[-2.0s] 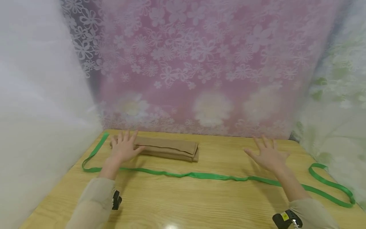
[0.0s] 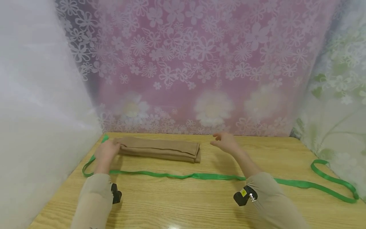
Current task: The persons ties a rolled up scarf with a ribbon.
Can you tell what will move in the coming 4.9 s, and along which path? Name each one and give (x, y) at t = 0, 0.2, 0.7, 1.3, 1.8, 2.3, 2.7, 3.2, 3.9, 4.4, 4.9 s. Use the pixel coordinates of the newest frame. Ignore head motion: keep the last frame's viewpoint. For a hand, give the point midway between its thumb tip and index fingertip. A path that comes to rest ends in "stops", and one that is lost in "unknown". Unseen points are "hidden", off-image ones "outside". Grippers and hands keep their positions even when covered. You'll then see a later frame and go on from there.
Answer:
rolled tan scarf: (156, 149) (156, 149) (158, 149) (157, 149) (156, 149) (157, 149) (157, 149) (160, 150) (173, 148) (182, 150) (190, 149)
left hand: (122, 145) (124, 144) (128, 149) (128, 151) (126, 147) unknown
right hand: (215, 138) (208, 141) (197, 150) (193, 153) (193, 156) (195, 157) (197, 151) (200, 145) (212, 144) (221, 142) (230, 142)

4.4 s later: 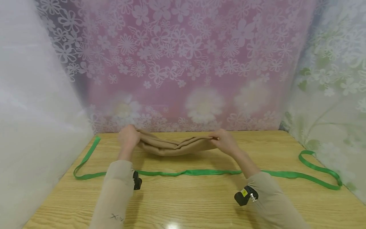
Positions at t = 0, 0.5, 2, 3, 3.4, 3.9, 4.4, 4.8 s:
rolled tan scarf: (174, 148) (182, 147) (192, 159) (197, 170) (197, 172) (195, 172) stops
left hand: (140, 133) (148, 131) (164, 129) (179, 128) (184, 127) (188, 128) (189, 133) (187, 137)
right hand: (212, 139) (220, 139) (228, 162) (221, 184) (216, 191) (209, 196) (196, 208) (191, 214)

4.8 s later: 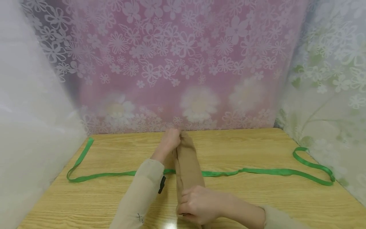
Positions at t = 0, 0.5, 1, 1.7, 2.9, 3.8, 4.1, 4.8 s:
left hand: (182, 136) (181, 142) (181, 146) (179, 144) (165, 153) (170, 173) stops
right hand: (186, 214) (187, 217) (186, 219) (192, 222) (216, 173) (220, 173) (220, 174) (225, 176)

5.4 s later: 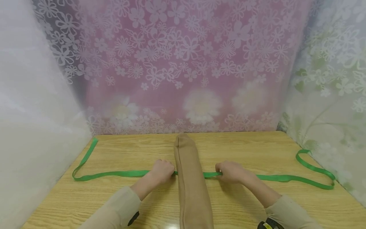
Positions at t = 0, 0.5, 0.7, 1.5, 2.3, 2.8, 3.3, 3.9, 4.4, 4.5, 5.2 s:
left hand: (173, 174) (165, 168) (161, 168) (152, 165) (148, 165) (149, 164) (154, 156) (159, 144) (166, 141) (168, 141) (178, 137)
right hand: (222, 177) (229, 173) (233, 172) (247, 167) (259, 168) (255, 164) (250, 149) (246, 140) (240, 136) (238, 136) (222, 137)

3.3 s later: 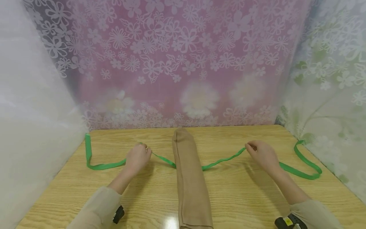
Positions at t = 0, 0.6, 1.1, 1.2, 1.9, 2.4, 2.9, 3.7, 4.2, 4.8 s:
left hand: (152, 152) (157, 140) (164, 136) (166, 137) (176, 133) (183, 132) (186, 130) (191, 130) stops
right hand: (249, 145) (245, 135) (239, 131) (237, 131) (221, 132) (212, 134) (202, 138) (192, 135) stops

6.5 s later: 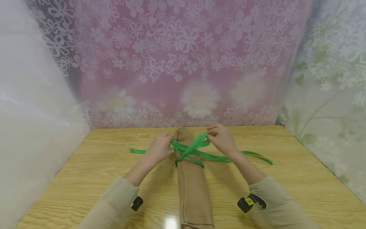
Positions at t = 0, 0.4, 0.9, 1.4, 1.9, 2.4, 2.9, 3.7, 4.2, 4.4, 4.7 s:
green ribbon: (188, 151) (189, 153) (189, 154) (188, 154) (187, 154) (187, 155) (187, 154) (185, 155) (183, 157) stops
left hand: (175, 143) (167, 147) (161, 153) (155, 152) (150, 151) (145, 150) (137, 146) (122, 145) (113, 146) (111, 149) (103, 153)
right hand: (210, 135) (217, 140) (227, 145) (232, 149) (235, 155) (242, 155) (253, 153) (266, 150) (274, 147) (276, 147) (279, 148)

